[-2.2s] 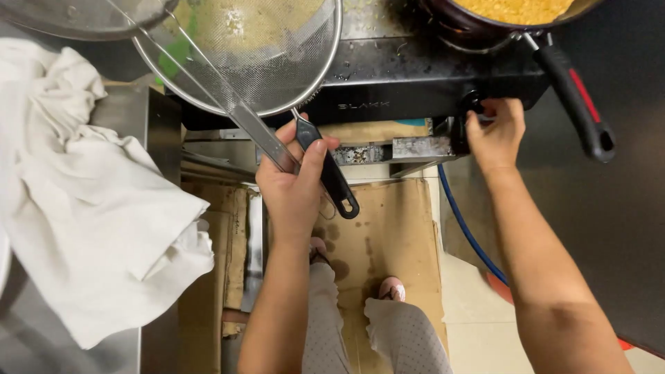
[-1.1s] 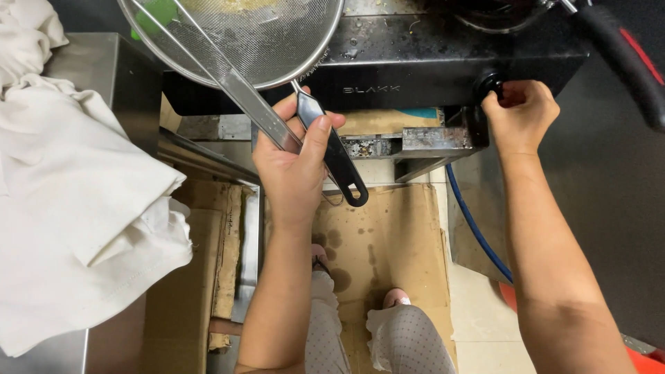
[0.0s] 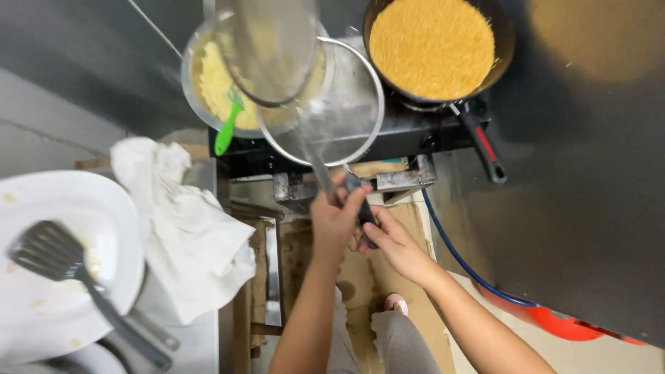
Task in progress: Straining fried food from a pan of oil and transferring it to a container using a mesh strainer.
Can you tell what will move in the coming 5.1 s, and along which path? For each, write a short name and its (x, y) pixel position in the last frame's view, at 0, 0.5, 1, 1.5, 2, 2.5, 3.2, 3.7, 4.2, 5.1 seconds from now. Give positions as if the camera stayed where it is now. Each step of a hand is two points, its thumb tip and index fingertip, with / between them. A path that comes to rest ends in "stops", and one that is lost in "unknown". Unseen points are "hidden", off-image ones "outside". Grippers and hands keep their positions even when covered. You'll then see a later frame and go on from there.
mesh strainer with black handle: (322, 104) (528, 61) (587, 77) (579, 81) (590, 76) (600, 92) (613, 78) (607, 82) (592, 83) (609, 13)
metal mesh skimmer: (268, 44) outside outside (398, 14) outside (408, 29) outside outside outside (450, 34)
golden fried food bits: (431, 45) (431, 45) (431, 45) (446, 46) (465, 21) (451, 42) (468, 13) (465, 23) (447, 41) (452, 40)
left hand: (364, 195)/(350, 177) (381, 90)/(373, 82) (359, 35)/(369, 3) (369, 76)/(369, 69) (396, 63)/(404, 29) (388, 95)/(387, 92) (409, 93)/(424, 54) (398, 62)/(412, 26) (378, 46)/(397, 25) (410, 96)/(403, 90)
right hand: (368, 224)/(355, 211) (530, 194)/(515, 188) (579, 204)/(570, 198) (570, 205)/(558, 198) (579, 206)/(568, 199) (589, 225)/(581, 215) (598, 215)/(590, 206) (593, 219)/(584, 211) (583, 215)/(573, 206) (601, 133)/(598, 130)

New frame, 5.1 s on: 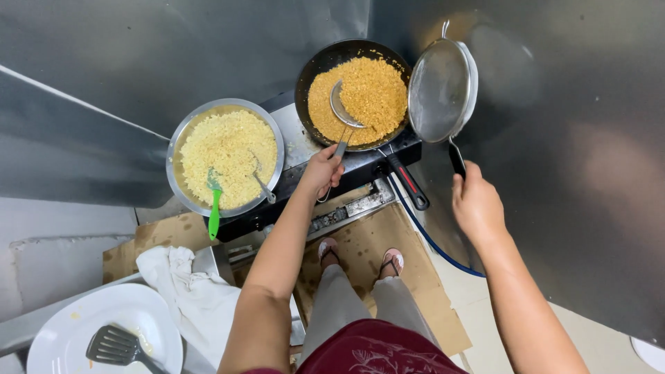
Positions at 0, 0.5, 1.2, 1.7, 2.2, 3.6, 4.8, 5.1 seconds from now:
mesh strainer with black handle: (443, 91) (380, 84) (378, 94) (404, 88) (417, 91) (389, 84) (405, 96) (377, 89)
metal mesh skimmer: (355, 102) (341, 69) (328, 56) (330, 111) (353, 96) (314, 54) (328, 78) (341, 64)
golden fried food bits: (362, 100) (344, 71) (376, 101) (400, 97) (416, 98) (385, 88) (402, 99) (375, 94)
left hand: (338, 157)/(335, 147) (322, 165)/(320, 138) (298, 154)/(300, 121) (327, 162)/(328, 153) (344, 154)/(338, 146) (286, 140)/(287, 109) (313, 152)/(309, 138) (309, 159)/(310, 132)
right hand: (458, 177)/(463, 168) (392, 146)/(394, 142) (395, 153)/(388, 153) (422, 152)/(415, 153) (439, 160)/(437, 155) (408, 149)/(403, 142) (424, 162)/(421, 157) (396, 152)/(391, 149)

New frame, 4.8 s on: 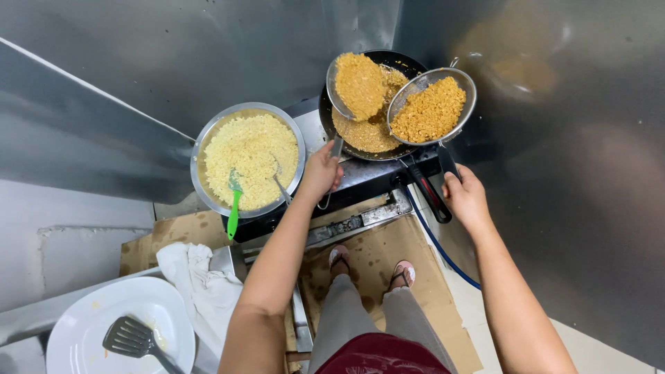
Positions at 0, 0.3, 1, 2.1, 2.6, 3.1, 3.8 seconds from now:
mesh strainer with black handle: (431, 107) (403, 99) (401, 99) (405, 88) (415, 79) (433, 81) (428, 111)
metal mesh skimmer: (355, 86) (370, 73) (394, 64) (344, 54) (344, 88) (374, 104) (353, 71)
golden fried food bits: (428, 110) (400, 104) (396, 101) (403, 90) (413, 81) (430, 83) (426, 113)
left hand: (335, 158)/(332, 144) (332, 164)/(335, 138) (335, 186)/(342, 150) (313, 140)/(315, 111) (295, 128)/(305, 124) (364, 154)/(362, 145) (330, 161)/(327, 141)
right hand: (447, 174)/(443, 169) (419, 163)/(413, 160) (411, 171)/(406, 163) (428, 155)/(423, 146) (445, 150)/(439, 140) (462, 158)/(456, 148) (446, 175)/(442, 168)

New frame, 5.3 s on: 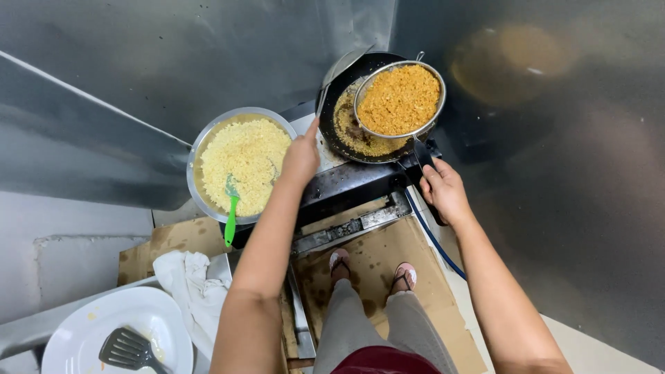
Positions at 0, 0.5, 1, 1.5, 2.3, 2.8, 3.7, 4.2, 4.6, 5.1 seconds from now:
mesh strainer with black handle: (400, 100) (423, 88) (435, 93) (413, 110) (397, 104) (400, 102) (418, 91) (423, 94) (424, 88) (435, 71)
metal mesh skimmer: (347, 63) (353, 125) (378, 104) (361, 63) (399, 93) (359, 68) (370, 112) stops
golden fried food bits: (399, 101) (421, 88) (433, 94) (412, 111) (395, 112) (399, 102) (415, 91) (420, 94) (422, 88) (431, 71)
left hand: (315, 144)/(319, 119) (322, 172)/(327, 162) (363, 162)/(363, 152) (325, 170)/(327, 143) (342, 186)/(355, 159) (327, 160)/(328, 135) (392, 198)/(393, 199) (397, 188)/(404, 195) (396, 193)/(401, 193) (321, 176)/(328, 157)
right hand: (427, 167)/(421, 158) (450, 164)/(444, 153) (464, 173)/(456, 161) (434, 175)/(429, 164) (419, 169)/(413, 159) (425, 170)/(420, 160) (451, 167)/(444, 155) (459, 172)/(451, 159) (462, 166)/(454, 153) (467, 155)/(461, 141)

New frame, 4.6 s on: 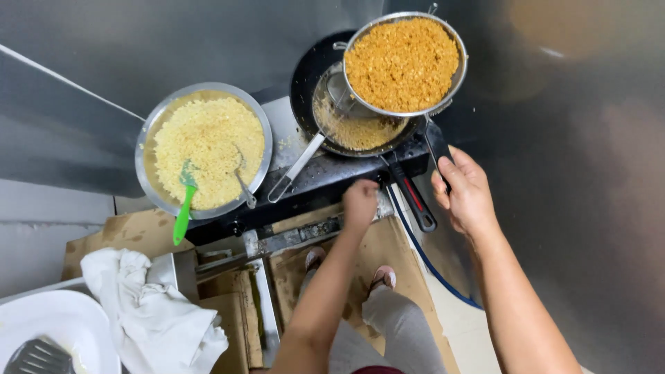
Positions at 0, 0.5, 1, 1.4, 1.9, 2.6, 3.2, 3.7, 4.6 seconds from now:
mesh strainer with black handle: (405, 64) (417, 42) (417, 39) (418, 43) (424, 45) (412, 44) (425, 46) (429, 47) (409, 39)
metal mesh skimmer: (347, 93) (345, 86) (334, 57) (340, 97) (377, 99) (323, 42) (363, 120) (377, 95) (318, 48)
golden fried food bits: (402, 64) (414, 42) (413, 39) (414, 42) (421, 45) (409, 45) (421, 47) (426, 48) (405, 39)
left hand: (373, 188)/(378, 188) (287, 164)/(296, 142) (268, 99)/(285, 85) (290, 146)/(298, 136) (329, 154)/(330, 141) (258, 108)/(269, 83) (299, 147)/(303, 140) (327, 148)/(329, 136) (254, 112)/(265, 90)
right hand: (443, 158)/(436, 144) (450, 145)/(443, 130) (446, 144)/(439, 127) (445, 148)/(439, 130) (449, 150)/(443, 133) (440, 148)/(433, 132) (449, 151)/(444, 134) (454, 153)/(447, 137) (439, 147)/(433, 131)

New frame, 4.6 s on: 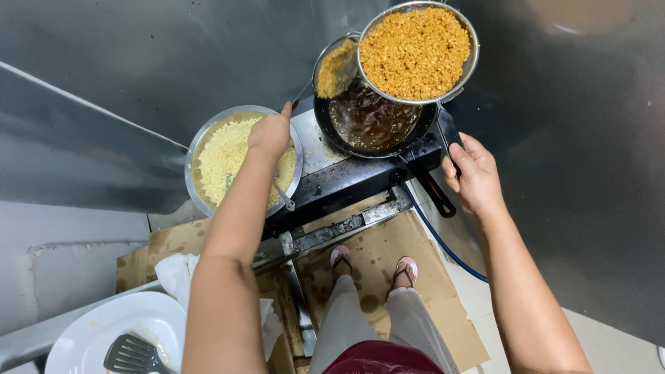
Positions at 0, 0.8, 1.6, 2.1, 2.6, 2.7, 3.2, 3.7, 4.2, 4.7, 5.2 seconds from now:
mesh strainer with black handle: (418, 53) (425, 56) (421, 39) (430, 47) (430, 49) (428, 48) (424, 52) (432, 56) (443, 58) (444, 48) (425, 78)
metal mesh skimmer: (337, 68) (392, 117) (323, 69) (363, 85) (388, 97) (389, 96) (340, 63) (356, 118) (397, 113) (371, 50) (343, 64)
golden fried food bits: (415, 54) (422, 57) (417, 38) (426, 47) (427, 49) (425, 48) (419, 52) (429, 57) (439, 59) (441, 49) (423, 78)
left hand: (282, 128)/(289, 107) (342, 164)/(344, 152) (294, 142)/(290, 119) (339, 148)/(340, 131) (361, 157)/(357, 145) (357, 155)/(354, 144) (293, 130)/(298, 107) (293, 162)/(307, 150) (353, 172)/(353, 160) (339, 156)/(337, 133) (324, 175)/(319, 148)
right hand: (452, 144)/(445, 131) (460, 148)/(452, 134) (455, 135)/(448, 120) (466, 142)/(459, 127) (466, 145)/(458, 129) (466, 144)/(457, 129) (460, 147)/(453, 131) (467, 150)/(460, 135) (475, 155)/(468, 140) (473, 151)/(466, 135) (452, 163)/(445, 150)

